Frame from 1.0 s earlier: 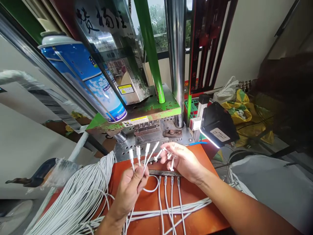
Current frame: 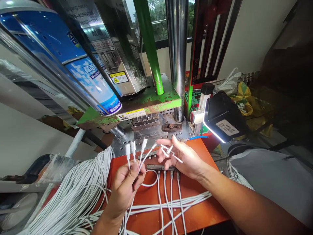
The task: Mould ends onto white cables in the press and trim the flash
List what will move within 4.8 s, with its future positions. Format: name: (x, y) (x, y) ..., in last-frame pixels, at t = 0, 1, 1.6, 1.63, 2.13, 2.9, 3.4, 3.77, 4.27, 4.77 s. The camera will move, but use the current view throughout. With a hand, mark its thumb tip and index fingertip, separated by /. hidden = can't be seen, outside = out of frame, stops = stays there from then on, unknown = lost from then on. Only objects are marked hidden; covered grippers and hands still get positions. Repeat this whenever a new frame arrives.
bunch of white cables with moulded ends: (137, 157) (158, 164) (160, 167) (161, 167) (163, 163) (163, 162) (162, 163) (164, 162) (158, 180) (130, 193)
white plastic moulding runner: (169, 152) (169, 180) (168, 182) (168, 182) (169, 178) (169, 178) (169, 174) (176, 168) (216, 180) hidden
left hand: (139, 163)/(144, 173) (154, 176)/(159, 189) (152, 176)/(159, 187) (153, 177)/(160, 188) (155, 171)/(153, 187) (149, 167)/(151, 181) (137, 160)/(143, 167) (44, 127)/(25, 125) (145, 196)/(154, 189) (123, 218)/(131, 214)
right hand: (172, 136)/(156, 143) (155, 171)/(153, 175) (152, 180)/(153, 176) (152, 179)/(154, 176) (154, 171)/(158, 170) (153, 164)/(157, 170) (157, 159)/(163, 164) (168, 148)/(172, 153) (212, 177)/(196, 161) (266, 167)/(263, 160)

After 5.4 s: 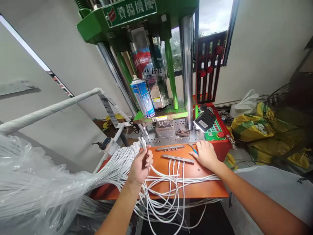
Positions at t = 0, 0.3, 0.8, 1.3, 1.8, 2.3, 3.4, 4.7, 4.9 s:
blue-handled cutters: (194, 149) (192, 148) (164, 138) (165, 139) (165, 140) stops
bunch of white cables with moulded ends: (144, 146) (150, 138) (151, 136) (152, 137) (152, 139) (150, 138) (150, 138) hidden hidden
single white cable with moulded end: hidden hidden hidden hidden hidden hidden hidden (158, 139) (148, 135)
left hand: (149, 148)/(150, 147) (154, 138)/(154, 138) (157, 138)/(158, 139) (158, 140)/(160, 139) (157, 140)/(160, 140) (156, 140)/(158, 141) (155, 140)/(156, 140) (160, 142)/(163, 147) (154, 138)/(157, 138)
right hand: (191, 151)/(197, 147) (194, 150)/(199, 154) (166, 138)/(171, 145) (165, 142)/(170, 148) (165, 144)/(172, 148) stops

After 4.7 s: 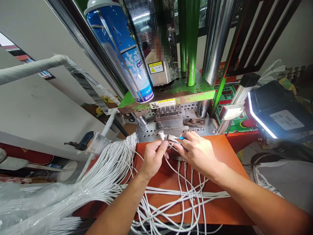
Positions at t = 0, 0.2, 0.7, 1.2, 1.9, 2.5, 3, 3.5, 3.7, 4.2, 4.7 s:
single white cable with moulded end: (162, 136) (145, 132) (148, 137) (146, 134) (148, 135) (147, 135) (147, 134) (152, 135) (158, 134) (163, 137) (157, 138)
left hand: (166, 141)/(169, 149) (156, 137)/(160, 136) (157, 138)/(161, 139) (156, 138)/(161, 141) (160, 139)/(162, 139) (158, 138)/(160, 139) (158, 138)/(160, 140) (163, 139)/(165, 141) (160, 137)/(166, 136) (166, 141)/(170, 149) (158, 138)/(162, 138)

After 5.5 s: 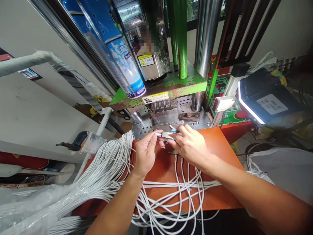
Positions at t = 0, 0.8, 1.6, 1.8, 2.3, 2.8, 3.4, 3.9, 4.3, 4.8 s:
blue-handled cutters: (170, 135) (169, 136) (171, 136) (172, 136) (172, 137) (173, 137) (189, 148) (205, 174) (205, 181) (212, 187)
single white cable with moulded end: hidden (157, 136) (159, 136) (158, 135) (160, 134) (162, 136) (173, 145) (191, 174) (190, 183) (191, 185)
right hand: (169, 140)/(178, 144) (168, 140)/(178, 143) (170, 141)/(180, 145) (170, 141)/(181, 145) (171, 141)/(181, 148) (172, 142)/(182, 147) (186, 154)/(196, 165) (207, 181)/(213, 186) (207, 190)/(215, 199) (213, 192)/(225, 203)

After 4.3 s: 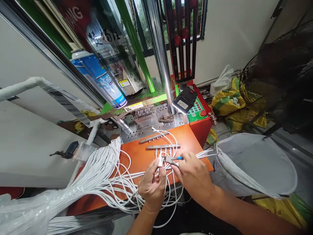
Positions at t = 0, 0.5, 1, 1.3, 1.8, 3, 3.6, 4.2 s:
blue-handled cutters: (173, 160) (175, 161) (175, 162) (181, 175) (180, 164) (182, 162) (184, 158) (184, 163)
single white cable with moulded end: (160, 161) (159, 161) (162, 158) (165, 161) (166, 160) (167, 159) (173, 161) (172, 164)
left hand: (161, 169)/(158, 160) (156, 164)/(156, 160) (164, 158)/(166, 166) (165, 160)/(168, 170) (165, 159)/(169, 169) (168, 159)/(173, 162) (174, 158)/(174, 169) (172, 156)/(172, 168)
right hand: (174, 165)/(179, 170) (175, 163)/(183, 169) (174, 165)/(186, 175) (177, 166)/(184, 189) (180, 168)/(188, 174) (184, 166)/(189, 169) (184, 161)/(195, 176) (184, 167)/(191, 168)

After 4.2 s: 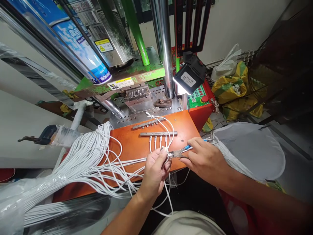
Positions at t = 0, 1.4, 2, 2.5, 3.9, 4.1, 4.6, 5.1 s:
blue-handled cutters: (180, 152) (178, 161) (180, 155) (183, 169) (185, 180) (178, 163) (180, 169) (177, 154)
left hand: (169, 146)/(167, 158) (167, 150)/(166, 162) (164, 150)/(166, 161) (170, 149)/(168, 162) (167, 156)/(163, 170) (169, 156)/(165, 166) (165, 160)/(164, 176) (163, 152)/(166, 150)
right hand: (181, 157)/(188, 158) (180, 162)/(192, 177) (179, 161)/(186, 167) (180, 163)/(193, 183) (186, 165)/(200, 188) (181, 166)/(192, 187) (184, 167)/(189, 184) (179, 160)/(182, 163)

